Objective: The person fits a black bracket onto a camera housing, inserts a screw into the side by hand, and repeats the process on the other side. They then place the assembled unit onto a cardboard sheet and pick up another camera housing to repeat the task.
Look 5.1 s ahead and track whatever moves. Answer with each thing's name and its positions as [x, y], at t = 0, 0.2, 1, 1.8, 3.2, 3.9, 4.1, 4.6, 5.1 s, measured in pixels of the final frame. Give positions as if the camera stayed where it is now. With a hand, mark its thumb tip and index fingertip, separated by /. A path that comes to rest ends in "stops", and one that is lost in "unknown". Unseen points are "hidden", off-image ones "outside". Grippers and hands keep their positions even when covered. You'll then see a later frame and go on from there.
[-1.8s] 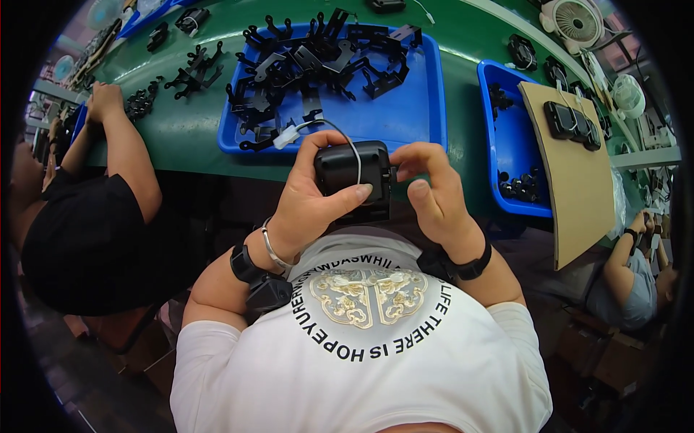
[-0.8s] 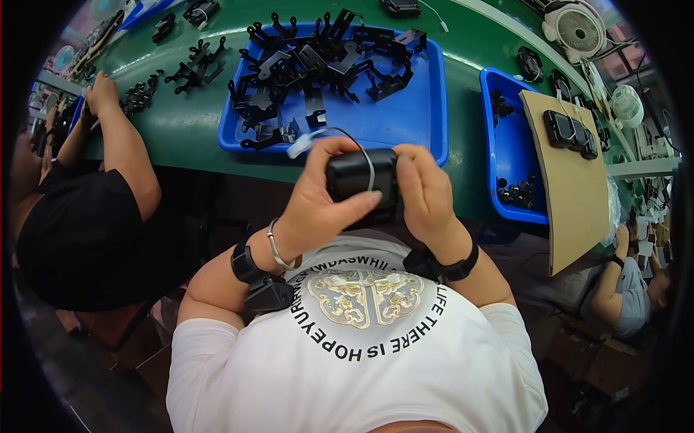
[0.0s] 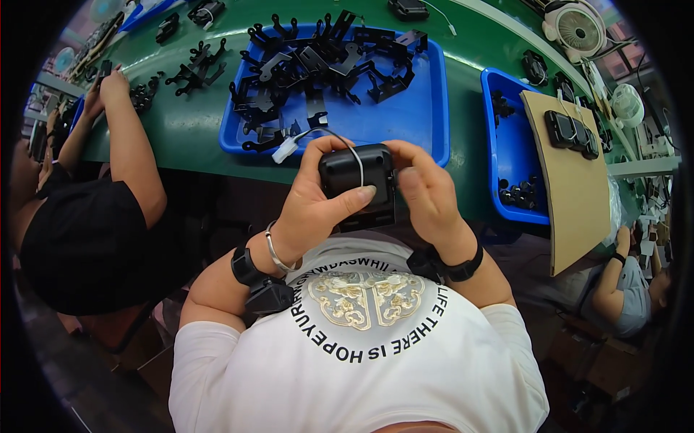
black camera housing with white cable: [356, 176] [362, 182] [367, 187] [347, 146] [365, 135] [361, 130] [359, 132] [358, 133] [365, 130]
black U-shaped bracket: [367, 221] [373, 225] [378, 227] [358, 191] [378, 177] stops
small black thumb screw: [395, 176] hidden hidden [387, 146] [400, 137] [403, 132] [403, 131] [399, 130] [404, 134]
left hand: [375, 203]/[356, 151] [374, 204]/[356, 151] [375, 203]/[359, 158] [361, 162]/[329, 111] [375, 142]/[350, 101] [379, 138]/[347, 98] [378, 142]/[346, 101] [375, 146]/[339, 108] [380, 141]/[352, 98]
right hand: [404, 159]/[386, 151] [402, 157]/[385, 150] [398, 158]/[386, 146] [381, 190]/[383, 165] [394, 178]/[394, 155] [394, 179]/[402, 146] [395, 175]/[401, 147] [394, 165]/[401, 144] [395, 167]/[399, 149]

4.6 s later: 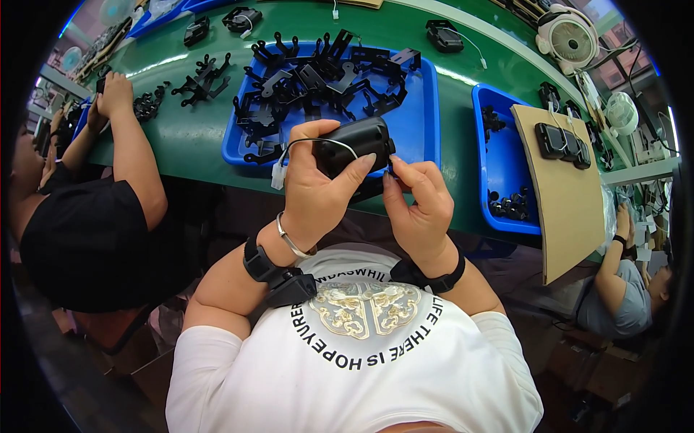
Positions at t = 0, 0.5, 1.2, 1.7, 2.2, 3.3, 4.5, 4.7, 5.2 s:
black camera housing with white cable: [354, 149] [360, 147] [361, 149] [357, 156] [360, 169] [363, 161] [389, 172] [396, 224] [372, 211]
black U-shaped bracket: [370, 187] [370, 187] [374, 196] hidden hidden hidden [391, 212] [393, 269] [394, 230]
small black thumb screw: [391, 146] [396, 150] [392, 154] [387, 168] hidden hidden hidden hidden hidden
left hand: [369, 161]/[336, 125] [374, 157]/[349, 116] [388, 170]/[351, 115] [387, 188]/[348, 122] [376, 206]/[350, 130] [384, 201]/[358, 129] [391, 204]/[372, 131] [388, 233]/[398, 164] [357, 216]/[379, 160]
right hand: [388, 179]/[393, 159] [388, 182]/[391, 164] [371, 204]/[382, 180] [397, 193]/[409, 156] [387, 185]/[381, 152] [394, 176]/[401, 141] [411, 180]/[411, 143] [437, 179]/[431, 160] [486, 159]/[483, 148]

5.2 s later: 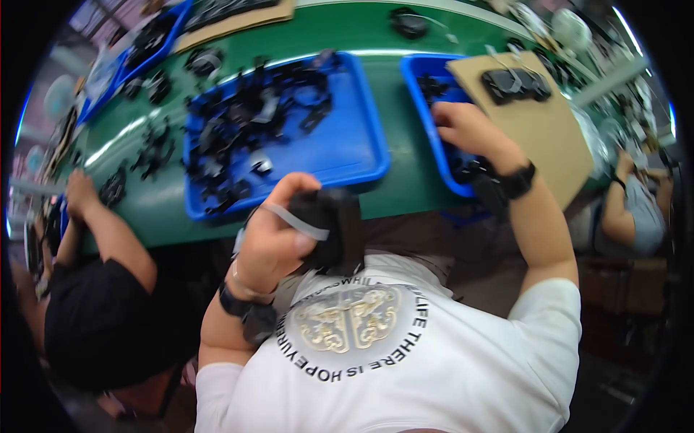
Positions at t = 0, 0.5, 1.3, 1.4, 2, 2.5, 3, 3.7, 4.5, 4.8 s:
black camera housing with white cable: [323, 227] [307, 180] [314, 187] [314, 188] [318, 182] [312, 180] [310, 178] [347, 235] [346, 253] [344, 246]
black U-shaped bracket: [350, 238] [305, 138] [312, 145] [312, 145] [325, 143] [310, 143] [301, 143] [308, 258] [318, 285] [319, 281]
small black thumb screw: hidden [400, 199] [349, 187] [349, 187] [368, 182] [356, 174] [350, 168] [350, 195] [350, 223] [349, 220]
left hand: [309, 237]/[315, 175] [298, 180]/[305, 158] [313, 183]/[299, 154] [314, 184]/[299, 154] [337, 206]/[291, 145] [328, 198]/[280, 149] [328, 202]/[278, 152] [342, 268]/[330, 199] [335, 260]/[341, 242] [330, 254]/[339, 239]
right hand: [439, 128]/[432, 118] [392, 208]/[398, 185] [348, 198]/[356, 177] [348, 198]/[356, 178] [366, 167]/[360, 186] [362, 166]/[353, 163] [344, 181]/[335, 152] [362, 232]/[348, 183] [360, 227]/[357, 213] [358, 224]/[357, 208]

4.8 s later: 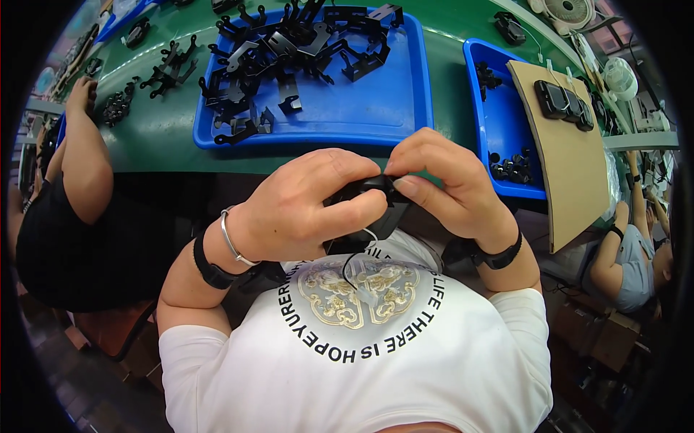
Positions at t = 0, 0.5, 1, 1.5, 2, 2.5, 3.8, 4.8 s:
black U-shaped bracket: [336, 245] [343, 247] [345, 250] [343, 245] [345, 239] [347, 239] stops
small black thumb screw: [387, 183] [393, 189] [398, 194] [394, 189] [379, 186] [401, 186] [401, 183] [393, 180]
left hand: [354, 216]/[374, 202] [363, 216]/[383, 205] [363, 221]/[387, 211] [359, 220]/[384, 205] [362, 216]/[385, 202] [361, 216]/[389, 202] [363, 215]/[394, 202] [366, 222]/[397, 200]

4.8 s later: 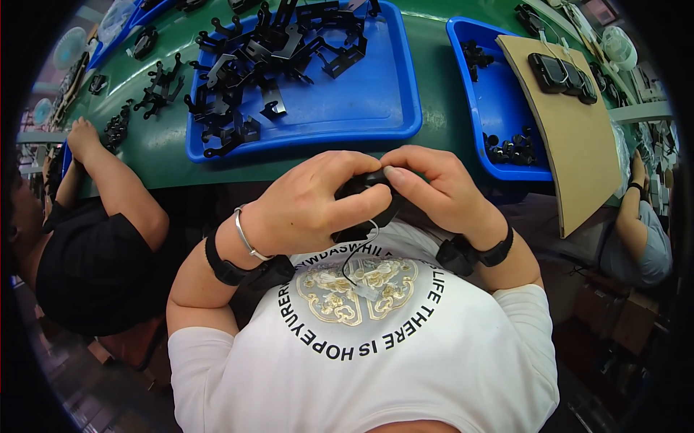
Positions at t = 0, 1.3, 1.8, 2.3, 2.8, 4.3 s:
black camera housing with white cable: [367, 202] [369, 213] [368, 202] [322, 121] [314, 115] [345, 141]
black U-shaped bracket: [339, 235] [340, 236] [335, 226] [274, 160] [283, 156] [347, 188]
small black thumb screw: [380, 175] hidden [385, 172] [289, 88] [278, 92] hidden
left hand: [357, 220]/[382, 196] [359, 218]/[376, 189] [357, 217]/[375, 186] [343, 168]/[275, 109] [340, 151]/[256, 106] [302, 141]/[314, 106]
right hand: [390, 180]/[380, 167] [379, 180]/[371, 170] [381, 178]/[375, 170] [362, 160]/[345, 101] [335, 153]/[342, 81] [380, 139]/[362, 102]

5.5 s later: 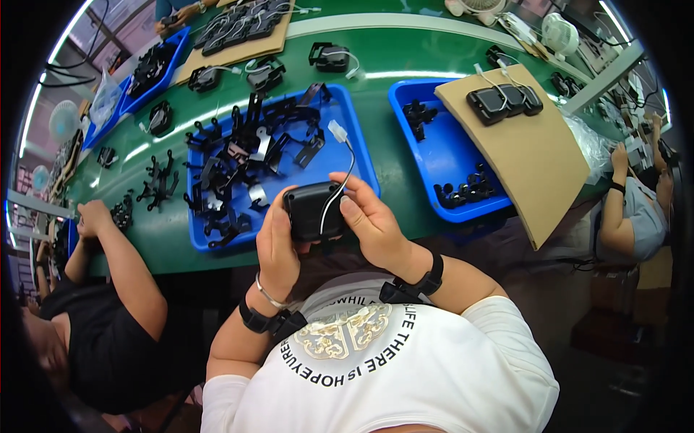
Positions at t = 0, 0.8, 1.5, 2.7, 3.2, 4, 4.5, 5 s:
black camera housing with white cable: [316, 210] [385, 63] [427, 53] stops
black U-shaped bracket: [323, 245] [402, 84] [428, 63] [428, 63] hidden hidden hidden hidden
black camera housing with white cable: [487, 105] [487, 105] hidden [466, 99] [354, 216] [268, 239] [247, 228] [267, 229]
black U-shaped bracket: [309, 149] [309, 149] [309, 149] [309, 149] [309, 149] [297, 154] [370, 176] [337, 213]
left hand: [278, 209]/[297, 189] [343, 282]/[365, 239] [343, 285]/[363, 265] [342, 280]/[363, 248] [328, 221]/[340, 173] [229, 237]/[247, 199] [219, 241]/[238, 222] [247, 236]/[261, 224]
right hand: [345, 203]/[331, 176] [406, 41]/[398, 40] [424, 34]/[426, 40] [460, 115]/[480, 87] [362, 240]/[346, 185] [303, 162]/[309, 146] [359, 190]/[358, 181] [347, 263]/[331, 258]

